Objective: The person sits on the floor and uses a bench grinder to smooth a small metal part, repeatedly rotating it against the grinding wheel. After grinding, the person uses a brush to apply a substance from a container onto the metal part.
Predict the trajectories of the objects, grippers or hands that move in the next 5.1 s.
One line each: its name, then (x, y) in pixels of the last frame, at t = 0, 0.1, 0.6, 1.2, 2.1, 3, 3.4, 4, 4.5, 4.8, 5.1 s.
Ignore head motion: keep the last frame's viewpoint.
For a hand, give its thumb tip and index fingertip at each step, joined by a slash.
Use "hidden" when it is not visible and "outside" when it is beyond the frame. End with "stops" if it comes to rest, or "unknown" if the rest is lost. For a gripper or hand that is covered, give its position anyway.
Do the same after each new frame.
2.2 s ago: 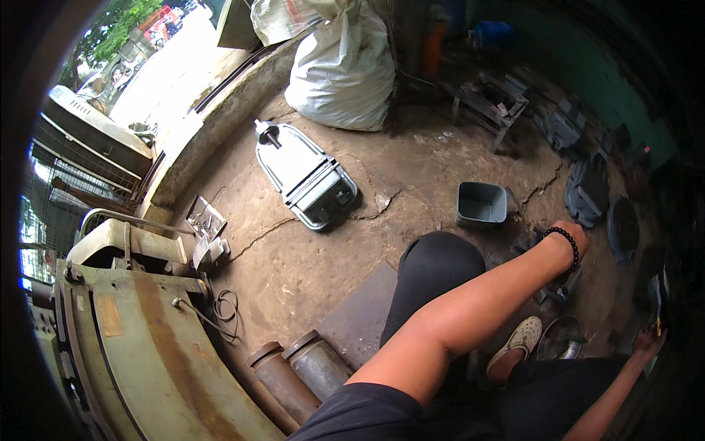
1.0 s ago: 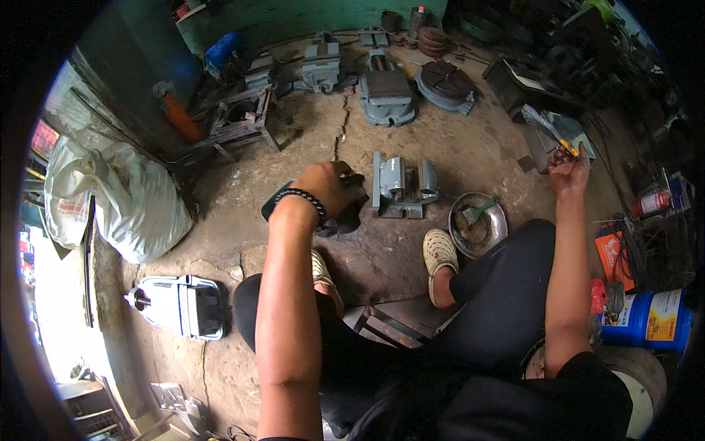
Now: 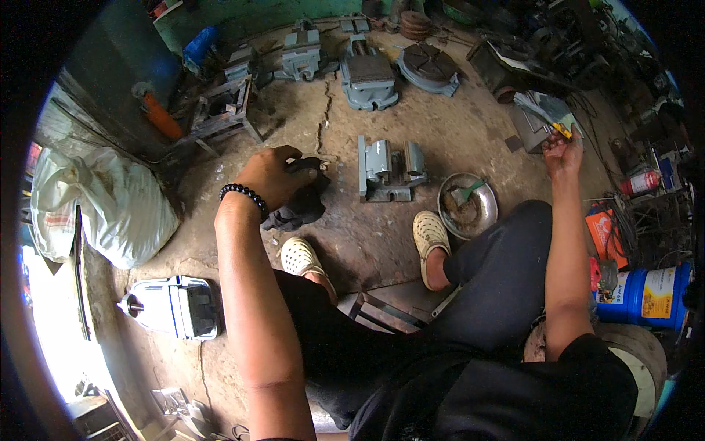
paintbrush with yellow handle: (550, 120) (548, 119) (453, 169) (417, 201) (409, 199) (401, 202) (400, 200) (410, 199) (414, 199) (399, 200) (398, 201)
black rag: (301, 198) (298, 198) (298, 192) (317, 175) (308, 177) (296, 183) stops
left hand: (310, 174)/(296, 160) (308, 175)/(292, 160) (306, 167)/(292, 155) (316, 164)/(308, 152) (310, 176)/(305, 165) (295, 187)/(291, 172) stops
right hand: (572, 126)/(560, 127) (570, 125)/(559, 125) (477, 160)/(472, 163) (419, 201)/(421, 201) (409, 198)/(415, 198) (398, 203)/(403, 199) (396, 198)/(401, 197) (404, 196)/(409, 195) (408, 197)/(414, 196) (394, 198)/(399, 198) (390, 200)/(395, 199)

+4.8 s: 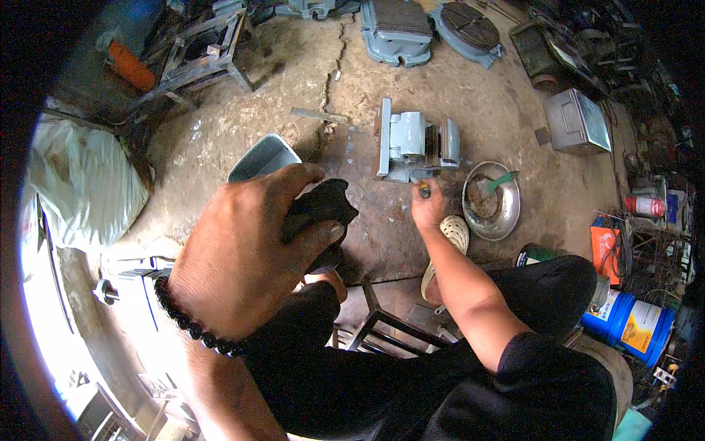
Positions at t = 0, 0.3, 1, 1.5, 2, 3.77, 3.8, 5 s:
paintbrush with yellow handle: (422, 186) (422, 189) (416, 186) (426, 184) (438, 189) (397, 191) (397, 190) (422, 197)
black rag: (324, 214) (319, 214) (327, 215) (342, 209) (334, 213) (360, 225) stops
left hand: (322, 231)/(314, 191) (318, 232)/(312, 194) (329, 236)/(319, 193) (344, 228)/(334, 188) (336, 232)/(328, 190) (353, 225)/(343, 183) (353, 226)/(342, 183) (359, 228)/(351, 186)
right hand: (417, 184)/(422, 183) (414, 187)/(419, 186) (416, 189)/(420, 185) (423, 186)/(426, 184) (432, 187)/(438, 185) (408, 185)/(404, 190) (406, 185)/(403, 191) (438, 205)/(426, 198)

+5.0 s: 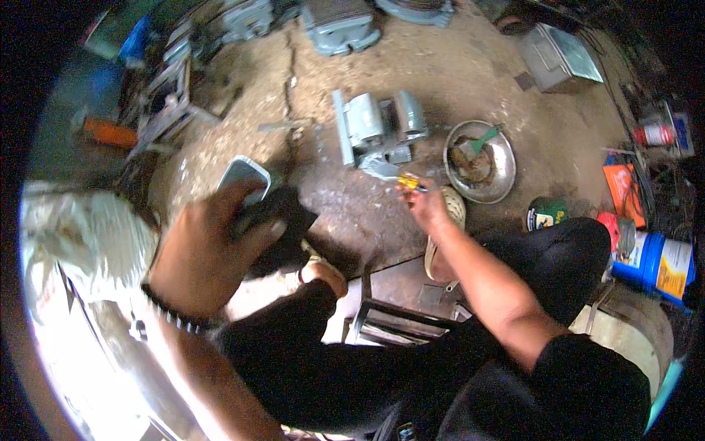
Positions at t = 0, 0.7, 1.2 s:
paintbrush with yellow handle: (397, 176) (369, 192) (395, 172)
black rag: (278, 226) (240, 277) (223, 224)
left hand: (271, 230)/(262, 194) (224, 245)/(213, 221) (222, 245)/(214, 231)
right hand: (415, 180)/(403, 176) (368, 202)/(379, 189) (393, 182)/(405, 178)

